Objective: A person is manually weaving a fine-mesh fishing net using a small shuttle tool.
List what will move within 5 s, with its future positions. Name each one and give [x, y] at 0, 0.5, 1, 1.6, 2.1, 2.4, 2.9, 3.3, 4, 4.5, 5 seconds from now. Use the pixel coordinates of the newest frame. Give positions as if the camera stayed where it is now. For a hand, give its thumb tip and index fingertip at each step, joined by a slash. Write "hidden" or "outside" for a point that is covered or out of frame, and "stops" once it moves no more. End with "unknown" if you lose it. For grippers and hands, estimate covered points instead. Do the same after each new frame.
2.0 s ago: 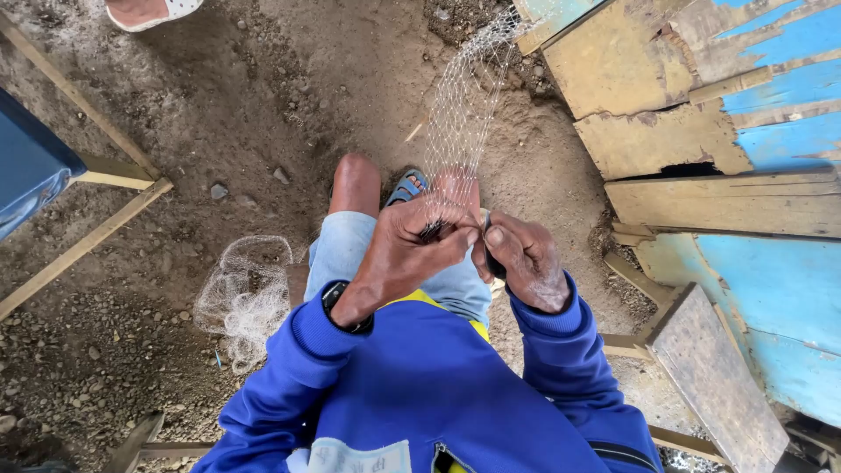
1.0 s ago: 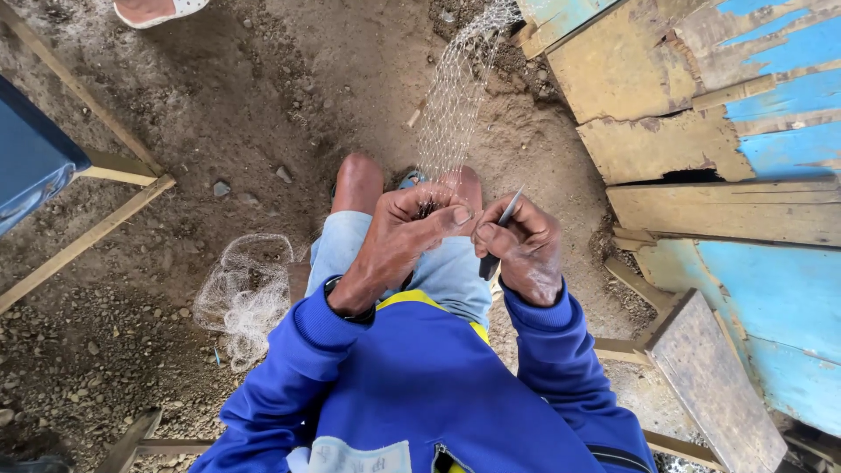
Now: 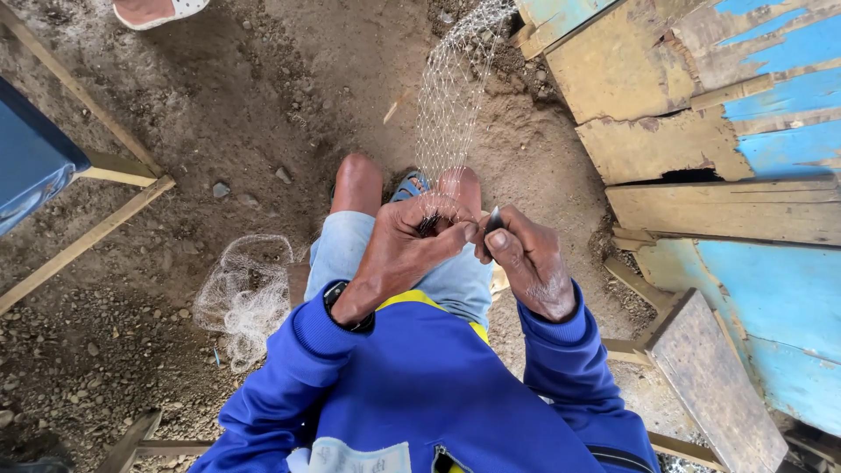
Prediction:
small black-handled knife: [494, 227] [495, 231] [492, 233] [493, 239] [492, 243] [514, 245] [495, 232] [508, 236] [507, 230] [488, 235] [491, 239]
left hand: [480, 230]/[474, 231] [477, 234]/[475, 235] [484, 234]/[481, 234] [499, 239]/[494, 239] [499, 239]/[497, 240] [476, 215]/[470, 218] [467, 212]/[470, 217] [468, 216]/[467, 226] [472, 237]/[466, 235] [478, 237]/[477, 232] [478, 241]/[478, 239]
right hand: [491, 227]/[474, 238] [493, 221]/[472, 240] [490, 223]/[469, 245] [496, 228]/[480, 252] [492, 231]/[478, 259] [521, 234]/[499, 244] [475, 234]/[476, 228] [486, 226]/[487, 232] [486, 240]/[481, 234] [484, 229]/[469, 253] [491, 230]/[467, 247]

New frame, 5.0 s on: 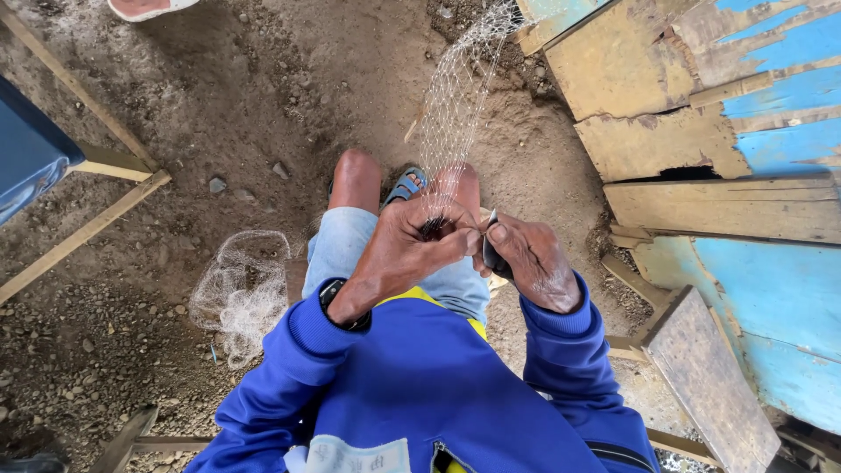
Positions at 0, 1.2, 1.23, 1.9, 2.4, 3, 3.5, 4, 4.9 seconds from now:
small black-handled knife: [491, 235] [522, 243] [522, 243] [506, 226] [492, 229] [492, 234] [489, 238] [492, 241] [488, 245]
right hand: [492, 226]/[467, 243] [493, 226]/[493, 225] [494, 225]/[494, 226] [484, 242]/[475, 205] [496, 223]/[476, 237] [494, 218]/[473, 245] [487, 224]/[470, 250] [488, 226]/[468, 246] [487, 231]/[474, 266]

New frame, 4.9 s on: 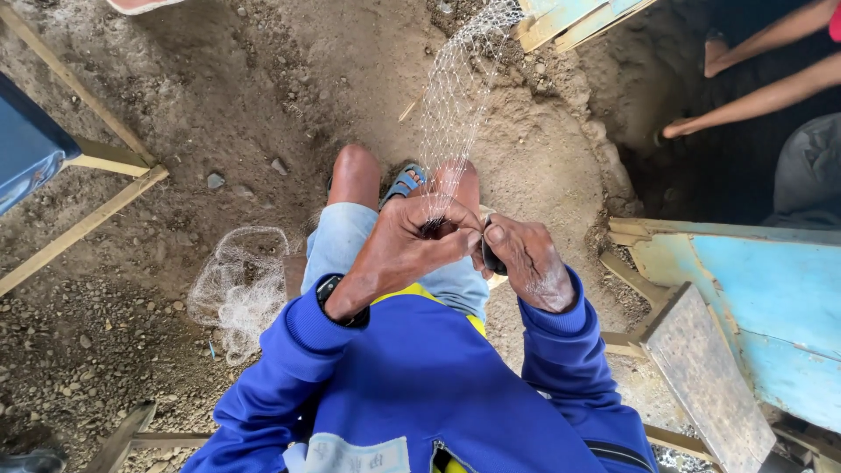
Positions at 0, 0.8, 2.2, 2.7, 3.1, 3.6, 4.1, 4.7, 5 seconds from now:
small black-handled knife: [489, 240] [488, 243] [512, 275] [512, 248] [500, 269] [509, 272] [517, 273] [508, 262] [509, 265]
white fine-mesh fishing net: [453, 112] [455, 114] [448, 115] [446, 116] [468, 136] [483, 158] [476, 163] [467, 167] [476, 168]
left hand: [478, 240]/[481, 238] [489, 245]/[492, 249] [470, 216]/[471, 230] [475, 224]/[475, 232] [461, 241]/[458, 211] [435, 212]/[440, 218] [472, 254]/[466, 252] [470, 265]/[467, 263] [475, 268]/[475, 265]
right hand: [488, 226]/[475, 261] [489, 228]/[477, 265] [489, 271]/[480, 266] [474, 240]/[475, 243] [467, 254]/[469, 258] [486, 254]/[484, 261] [479, 257]/[483, 262] [508, 242]/[484, 240] [509, 260]/[493, 255]

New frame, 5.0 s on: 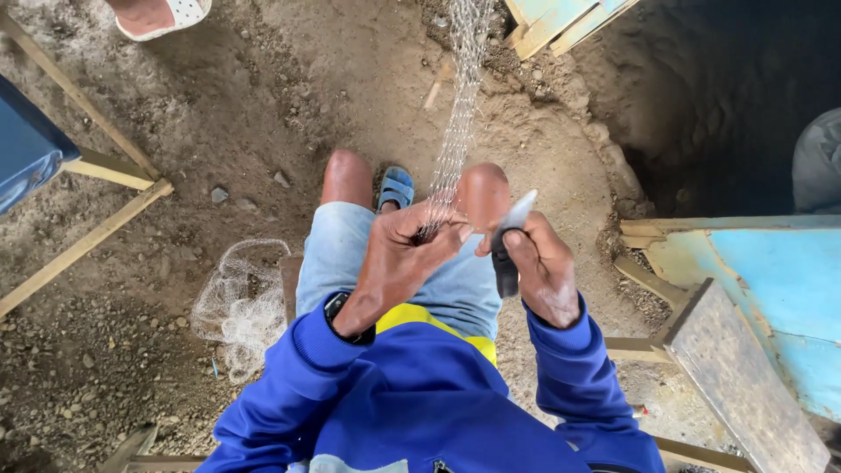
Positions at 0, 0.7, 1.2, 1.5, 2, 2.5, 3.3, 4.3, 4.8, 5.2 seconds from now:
small black-handled knife: [507, 236] [494, 226] [491, 230] [492, 232] [491, 233] [490, 235] [489, 237] [507, 249] [495, 242] [506, 242]
left hand: [467, 232]/[466, 227] [469, 235]/[472, 235] [474, 238]/[476, 235] [481, 234]/[482, 231] [489, 230]/[487, 227] [492, 230]/[490, 227] [488, 232]/[487, 230] [464, 229]/[463, 228] [461, 221]/[461, 217] [473, 236]/[470, 224]
right hand: [507, 231]/[490, 227] [493, 232]/[482, 244] [500, 228]/[477, 250] [496, 227]/[480, 248] [490, 230]/[475, 255] [485, 232]/[473, 256] [482, 230]/[472, 254] [510, 238]/[483, 260] [459, 250]/[468, 230] [476, 237]/[482, 238]

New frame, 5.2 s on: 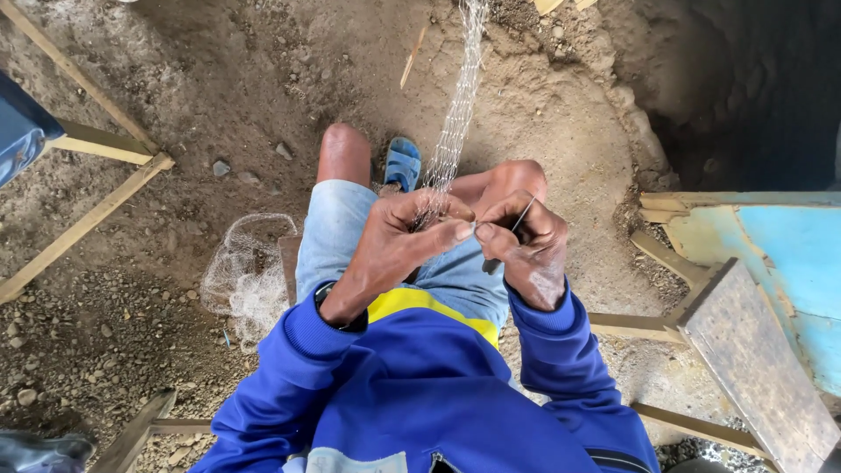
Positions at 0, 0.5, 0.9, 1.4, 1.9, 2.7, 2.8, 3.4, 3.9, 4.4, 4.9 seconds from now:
small black-handled knife: [511, 233] [515, 230] [491, 216] [487, 227] [486, 230] [487, 236] [487, 236] [500, 232] [512, 229] [508, 223] [488, 228]
left hand: [473, 230]/[470, 216] [469, 228]/[466, 219] [464, 225]/[465, 218] [475, 226]/[475, 224] [487, 227]/[486, 225] [489, 232]/[487, 230] [487, 233]/[488, 229] [464, 220]/[466, 216] [469, 242]/[466, 223] [464, 229]/[465, 219] [467, 229]/[469, 225]
right hand: [477, 227]/[485, 228] [480, 228]/[489, 223] [485, 229]/[473, 224] [484, 221]/[463, 233] [483, 219]/[465, 251] [484, 227]/[472, 263] [488, 229]/[474, 266] [472, 239]/[474, 223] [477, 230]/[486, 234] [474, 238]/[481, 220] [489, 219]/[466, 240]

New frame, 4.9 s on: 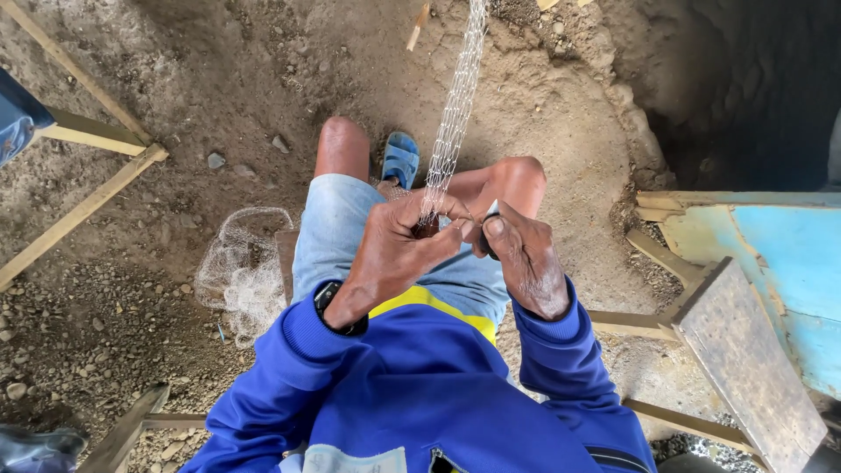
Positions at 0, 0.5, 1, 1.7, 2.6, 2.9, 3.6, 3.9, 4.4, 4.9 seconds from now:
small black-handled knife: [490, 225] [488, 228] [485, 236] [500, 226] [513, 226] [509, 220] [488, 230] [488, 235] [488, 241] [486, 245]
left hand: [471, 226]/[472, 221] [482, 228]/[483, 227] [489, 235]/[490, 236] [467, 218]/[461, 217] [470, 227]/[471, 219] [467, 226]/[471, 224] [474, 232]/[477, 234] [479, 234]/[484, 236] [477, 231]/[474, 251] [479, 233]/[477, 252]
right hand: [492, 215]/[468, 236] [485, 219]/[465, 244] [487, 226]/[473, 259] [467, 235]/[477, 218] [478, 227]/[485, 229] [489, 235]/[484, 222] [488, 222]/[471, 248] [488, 222]/[465, 248] [479, 223]/[462, 231] [504, 230]/[477, 243]

